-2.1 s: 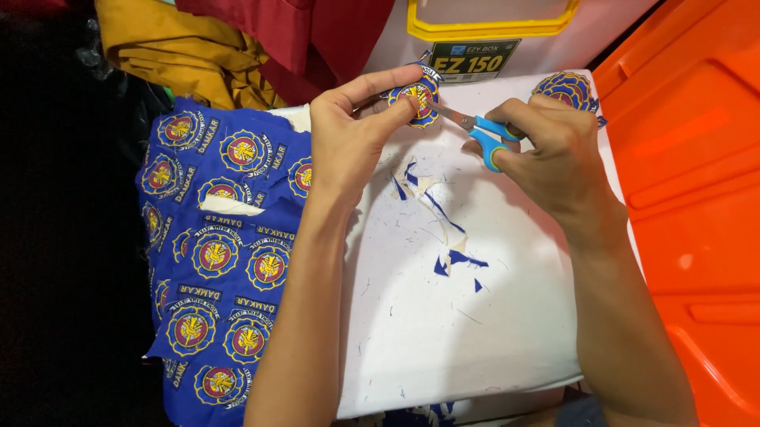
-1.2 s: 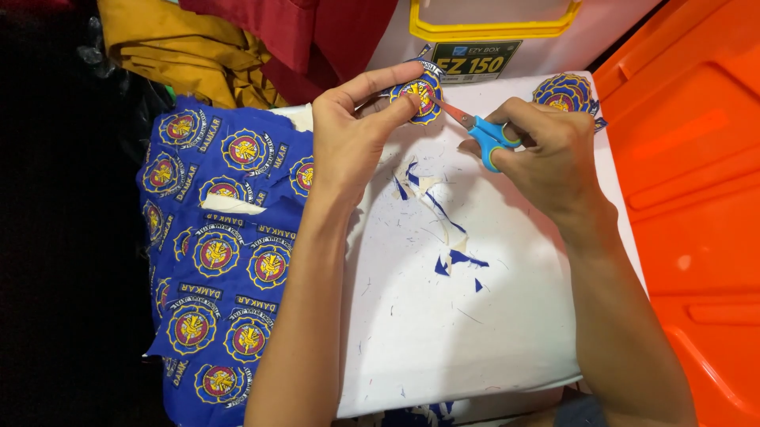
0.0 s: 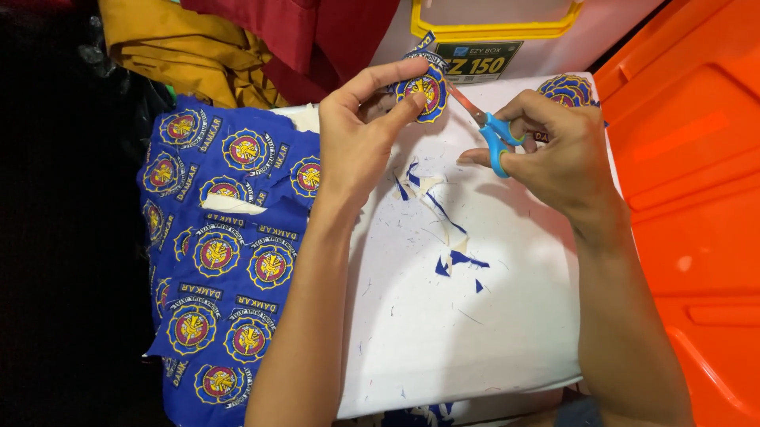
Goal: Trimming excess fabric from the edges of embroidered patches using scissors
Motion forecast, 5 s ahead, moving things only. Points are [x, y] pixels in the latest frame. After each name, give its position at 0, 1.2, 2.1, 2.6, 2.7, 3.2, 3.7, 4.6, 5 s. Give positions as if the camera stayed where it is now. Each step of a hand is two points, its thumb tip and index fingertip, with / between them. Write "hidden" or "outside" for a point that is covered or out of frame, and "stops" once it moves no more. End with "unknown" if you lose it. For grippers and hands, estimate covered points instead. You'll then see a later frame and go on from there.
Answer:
blue-handled scissors: [486, 122] [475, 125] [473, 126] [530, 84] [534, 84] [519, 96] [514, 97] [522, 95] [491, 141]
embroidered DAMKAR patch: [420, 93] [424, 87] [426, 86] [460, 103] [467, 101] [472, 98] [469, 98] [458, 113] [439, 99]
left hand: [424, 95]/[423, 65] [433, 94]/[424, 66] [434, 96]/[429, 69] [461, 116]/[456, 81] [466, 115]/[459, 90] [463, 109]/[468, 92] [458, 111]/[460, 110] [453, 122]/[454, 109] [435, 105]/[434, 94]
right hand: [460, 160]/[505, 135] [451, 159]/[498, 141] [448, 160]/[496, 140] [475, 116]/[511, 103] [481, 113]/[519, 103] [475, 120]/[517, 108] [469, 123]/[512, 109] [473, 124]/[520, 114] [481, 188]/[483, 178]

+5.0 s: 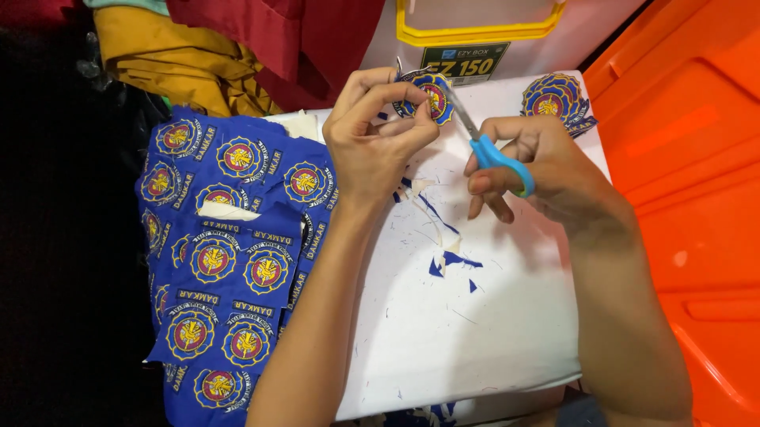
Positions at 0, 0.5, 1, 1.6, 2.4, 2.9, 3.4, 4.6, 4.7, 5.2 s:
blue-handled scissors: [480, 141] [475, 144] [473, 144] [525, 85] [547, 79] [543, 82] [524, 94] [536, 89] [532, 88] [530, 91]
embroidered DAMKAR patch: [427, 101] [427, 94] [426, 95] [454, 106] [470, 112] [463, 129] [453, 141] [456, 142] [453, 143] [453, 147]
left hand: [425, 107]/[422, 96] [423, 103]/[418, 96] [420, 102]/[417, 95] [446, 114]/[445, 103] [453, 137]/[422, 79] [458, 141]/[465, 125] [466, 129]/[453, 137] [452, 130]/[451, 127] [450, 131]/[449, 126] [448, 139]/[457, 125]
right hand: [470, 188]/[473, 177] [466, 179]/[480, 180] [459, 184]/[482, 181] [472, 127]/[509, 118] [487, 119]/[529, 104] [488, 125]/[515, 111] [473, 141]/[503, 118] [484, 130]/[512, 110] [480, 132]/[509, 111] [478, 133]/[508, 115]

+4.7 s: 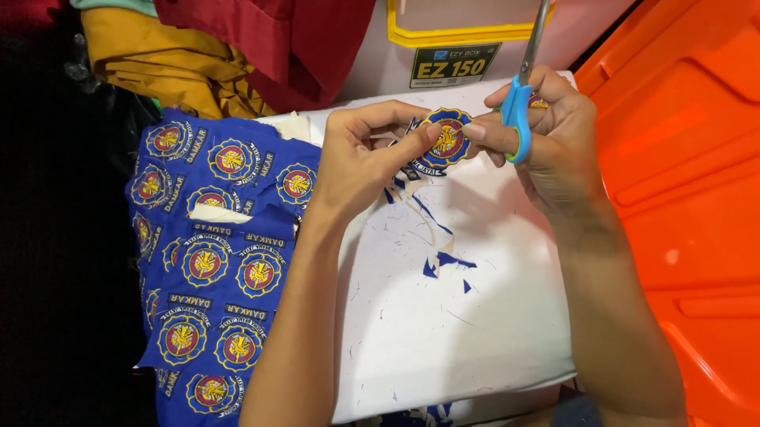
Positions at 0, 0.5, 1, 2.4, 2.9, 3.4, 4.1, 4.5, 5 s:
blue-handled scissors: [520, 85] [518, 88] [523, 85] [512, 87] [521, 82] [513, 85] [502, 92] [501, 95] [524, 81]
embroidered DAMKAR patch: [443, 140] [443, 145] [443, 143] [447, 119] [448, 116] [456, 128] [451, 138] [450, 139] [460, 110]
left hand: [439, 128]/[439, 124] [438, 137]/[446, 123] [424, 119]/[437, 123] [431, 120]/[429, 124] [423, 119]/[429, 120] [434, 128]/[435, 134] [437, 136]/[437, 131] [435, 134]/[434, 134] [451, 125]/[440, 82]
right hand: [469, 129]/[498, 108] [468, 130]/[497, 112] [469, 127]/[497, 107] [463, 134]/[494, 111] [470, 125]/[504, 106] [463, 130]/[496, 110] [459, 140]/[505, 112] [457, 140]/[502, 113] [468, 112]/[500, 103]

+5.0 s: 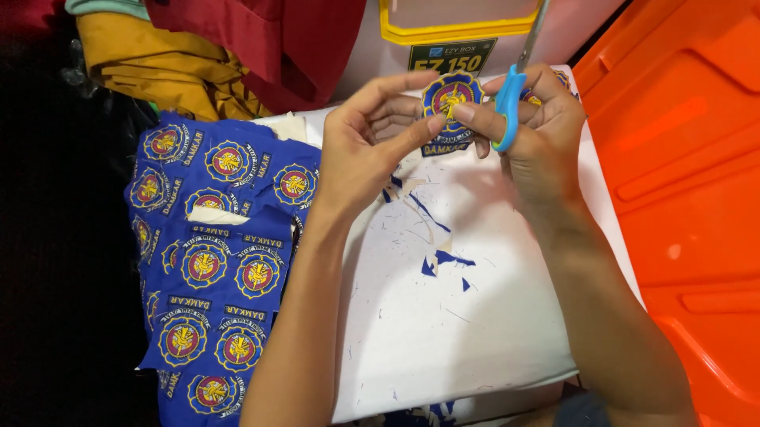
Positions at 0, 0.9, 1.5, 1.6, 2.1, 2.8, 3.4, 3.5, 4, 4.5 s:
blue-handled scissors: [517, 76] [445, 137] [446, 135] [446, 134] [440, 129] [511, 80] [496, 90] [494, 91] [489, 95] [493, 91]
embroidered DAMKAR patch: [452, 107] [406, 90] [409, 90] [409, 90] [412, 91] [445, 104] [448, 111] stops
left hand: [443, 122]/[431, 79] [404, 95]/[398, 61] [406, 96]/[400, 62] [406, 96]/[400, 62] [408, 98]/[401, 61] [440, 111]/[437, 84] [436, 107]/[437, 96] [437, 109]/[437, 100] [428, 108]/[428, 107] [436, 107]/[436, 98]
right hand: [461, 109]/[493, 98] [456, 179]/[434, 170] [461, 174]/[435, 172] [461, 173]/[432, 171] [455, 167]/[423, 169] [458, 110]/[504, 89] [450, 113]/[499, 95] [451, 116]/[498, 94] [446, 117]/[492, 96] [452, 114]/[497, 92]

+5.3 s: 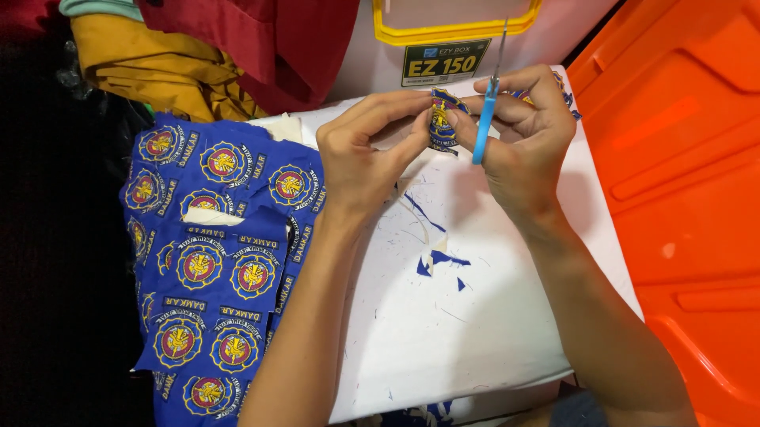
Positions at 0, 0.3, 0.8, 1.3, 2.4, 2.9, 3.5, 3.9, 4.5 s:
blue-handled scissors: [492, 90] [496, 84] [496, 81] [498, 80] [433, 143] [439, 140] [441, 140] [439, 142] [456, 139]
embroidered DAMKAR patch: [443, 120] [441, 122] [445, 129] [448, 132] [409, 90] [412, 96] [408, 101] [407, 104] [407, 95]
left hand: [430, 113]/[429, 101] [430, 119]/[427, 91] [433, 122]/[427, 95] [435, 123]/[427, 92] [386, 89]/[394, 82] [387, 94]/[396, 86] [386, 96]/[400, 84] [386, 95]/[399, 80] [382, 91]/[392, 88]
right hand: [448, 115]/[495, 99] [453, 113]/[492, 94] [447, 118]/[486, 93] [448, 121]/[479, 93] [446, 184]/[426, 178] [452, 175]/[427, 181] [465, 168]/[432, 183] [463, 171]/[429, 183] [454, 191]/[446, 169]

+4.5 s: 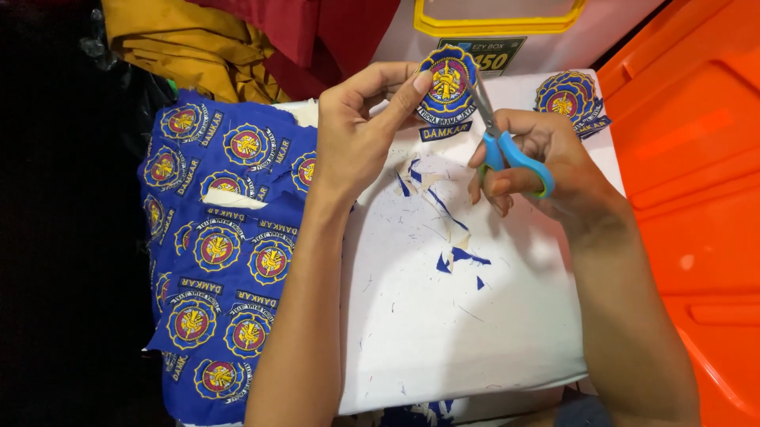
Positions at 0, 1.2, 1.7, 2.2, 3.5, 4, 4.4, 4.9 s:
blue-handled scissors: [494, 135] [534, 86] [514, 98] [519, 95] [545, 76] [546, 75] [535, 80] [544, 78]
embroidered DAMKAR patch: [448, 87] [488, 110] [478, 107] [483, 107] [490, 112] [487, 116] [483, 124] [483, 116]
left hand: [424, 81]/[432, 79] [472, 105]/[478, 94] [467, 103]/[466, 104] [468, 102]/[473, 88] [473, 108]/[465, 88] [474, 115]/[466, 87] [470, 117]/[465, 109] [467, 107]/[470, 102]
right hand: [489, 187]/[478, 166] [482, 111]/[535, 92] [470, 121]/[519, 97] [476, 116]/[525, 93] [490, 105]/[530, 83] [489, 108]/[521, 85] [480, 116]/[513, 92] [489, 108]/[516, 92]

